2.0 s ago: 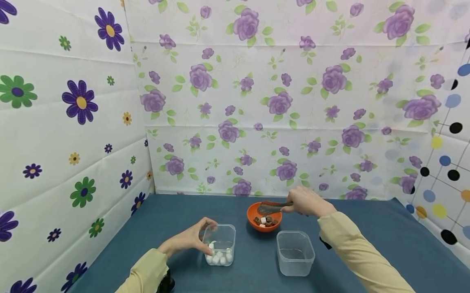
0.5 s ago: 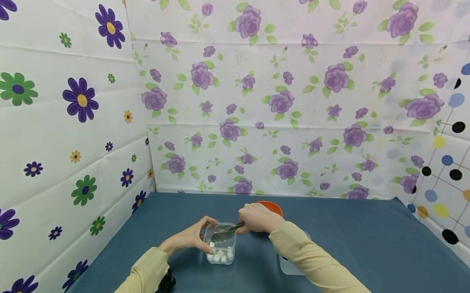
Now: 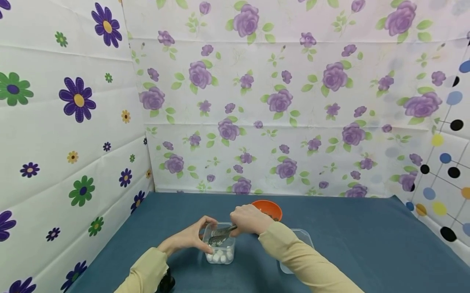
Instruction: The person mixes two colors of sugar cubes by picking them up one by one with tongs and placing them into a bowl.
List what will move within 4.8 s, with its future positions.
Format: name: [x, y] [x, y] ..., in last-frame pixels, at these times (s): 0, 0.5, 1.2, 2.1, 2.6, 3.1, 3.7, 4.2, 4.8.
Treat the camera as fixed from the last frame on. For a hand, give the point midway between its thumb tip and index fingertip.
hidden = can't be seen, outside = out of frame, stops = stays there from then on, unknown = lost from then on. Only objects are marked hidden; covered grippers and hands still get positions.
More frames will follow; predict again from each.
metal tongs: [223, 234] [222, 236] [225, 232] [238, 220] [256, 210] [277, 205] [282, 206] [282, 207] [265, 211]
white sugar cube: hidden hidden [213, 240] [222, 226] [240, 215] [260, 209] [267, 211] hidden hidden
right hand: [232, 230] [231, 231] [235, 230] [248, 221] [269, 215] [284, 210] [289, 211] [290, 211] [276, 215]

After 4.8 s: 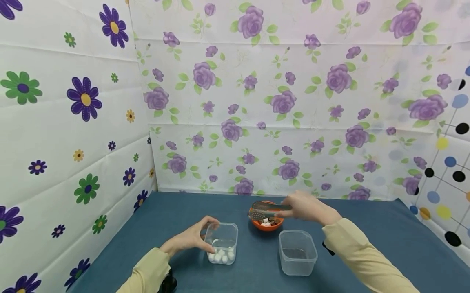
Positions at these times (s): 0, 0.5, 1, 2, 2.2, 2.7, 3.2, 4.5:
metal tongs: [267, 212] [245, 218] [230, 232] [226, 238] [225, 238] [229, 234] [235, 228] [269, 212]
white sugar cube: hidden hidden hidden hidden hidden [216, 242] [221, 235] [253, 217]
right hand: [279, 216] [257, 222] [242, 233] [234, 237] [234, 237] [239, 233] [246, 229] [280, 217]

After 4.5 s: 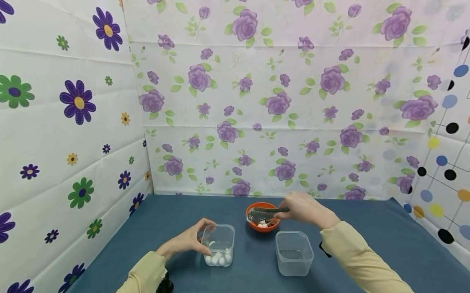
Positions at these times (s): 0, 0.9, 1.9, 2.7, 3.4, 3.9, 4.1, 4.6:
metal tongs: [265, 213] [275, 206] [274, 208] [238, 220] [226, 237] [223, 240] stops
white sugar cube: [249, 218] [260, 210] [259, 221] hidden hidden hidden hidden hidden
right hand: [276, 218] [285, 208] [282, 210] [246, 221] [236, 232] [232, 236] stops

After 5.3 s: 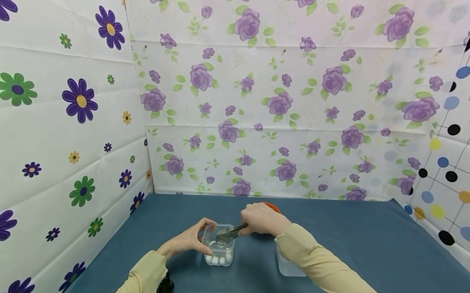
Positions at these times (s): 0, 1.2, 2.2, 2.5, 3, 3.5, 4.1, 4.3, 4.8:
metal tongs: [231, 234] [262, 211] [281, 209] [280, 211] [277, 213] [265, 216] [239, 225] [235, 228] [226, 235]
white sugar cube: [219, 241] [246, 218] [267, 215] [268, 221] hidden hidden hidden hidden hidden
right hand: [243, 231] [272, 214] [288, 213] [289, 214] [286, 215] [275, 221] [252, 229] [248, 230] [240, 233]

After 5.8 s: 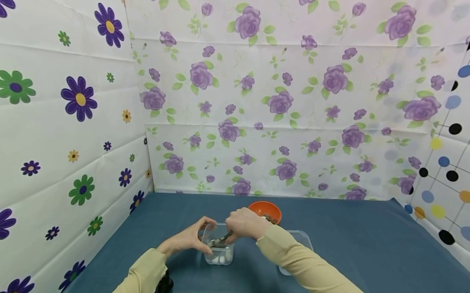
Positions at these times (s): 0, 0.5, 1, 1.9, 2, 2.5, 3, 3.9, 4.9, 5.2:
metal tongs: [223, 239] [224, 238] [228, 232] [236, 223] [238, 220] [256, 210] [270, 205] [281, 207] [275, 208] [265, 207]
white sugar cube: hidden [211, 246] [213, 242] [220, 231] [221, 229] [238, 216] [254, 210] [267, 213] [268, 220] [268, 220]
right hand: [229, 238] [233, 236] [238, 231] [246, 223] [247, 220] [265, 214] [280, 209] [290, 208] [284, 209] [277, 208]

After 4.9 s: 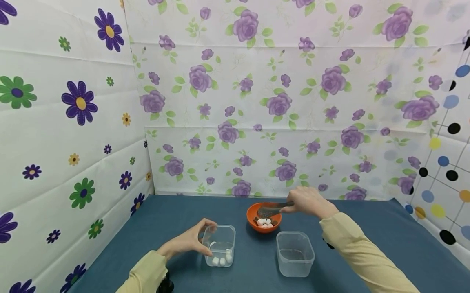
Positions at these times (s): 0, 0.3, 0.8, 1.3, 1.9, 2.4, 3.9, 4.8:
metal tongs: [275, 209] [264, 208] [247, 216] [233, 224] [226, 235] [223, 241] [230, 228] [256, 208]
white sugar cube: hidden hidden hidden hidden hidden hidden [217, 236] [242, 215]
right hand: [284, 210] [276, 209] [260, 217] [246, 222] [237, 231] [232, 237] [242, 227] [267, 210]

